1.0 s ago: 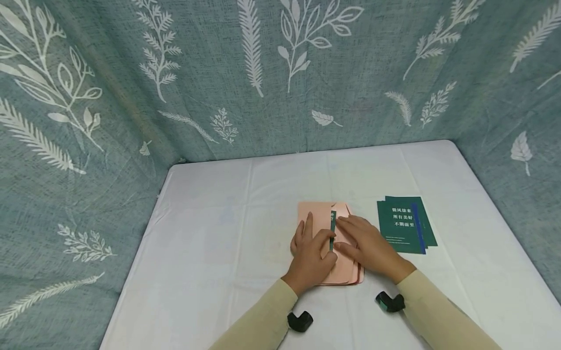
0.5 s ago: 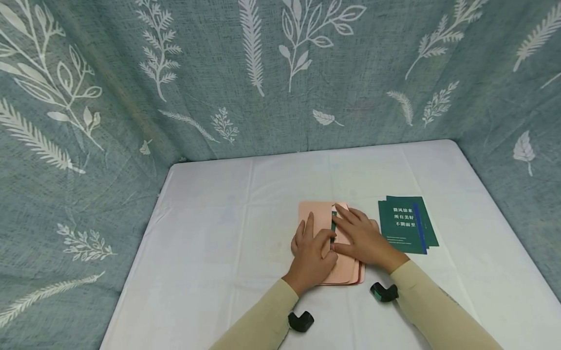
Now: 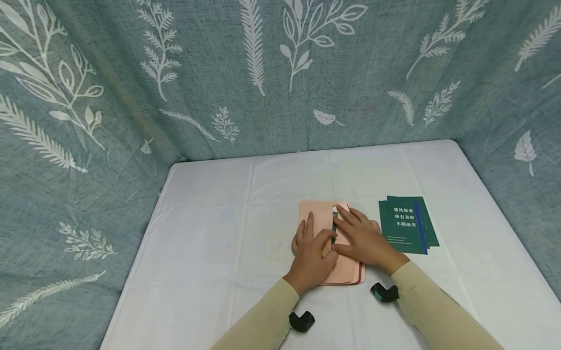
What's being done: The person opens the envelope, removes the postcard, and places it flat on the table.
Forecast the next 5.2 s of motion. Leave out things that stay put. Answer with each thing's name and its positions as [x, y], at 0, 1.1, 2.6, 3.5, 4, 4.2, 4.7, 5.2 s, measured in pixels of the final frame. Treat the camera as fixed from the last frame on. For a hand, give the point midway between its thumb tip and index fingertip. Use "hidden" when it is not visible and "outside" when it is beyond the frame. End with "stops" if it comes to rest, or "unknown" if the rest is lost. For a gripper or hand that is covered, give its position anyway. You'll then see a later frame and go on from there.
green postcard with white text: [334, 226] [338, 232] [348, 233] [350, 232] [350, 233] [350, 233] [354, 231] [357, 229]
right hand: [320, 229] [327, 236] [347, 232] [362, 214] [350, 223] [349, 223] [355, 222] [362, 218]

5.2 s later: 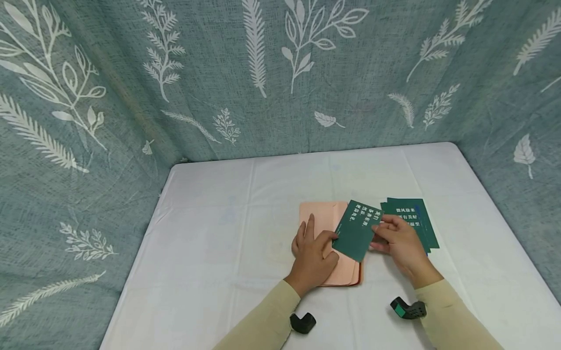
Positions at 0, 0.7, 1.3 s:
green postcard with white text: [358, 230] [367, 226] [384, 223]
right hand: [363, 220] [376, 217] [388, 214]

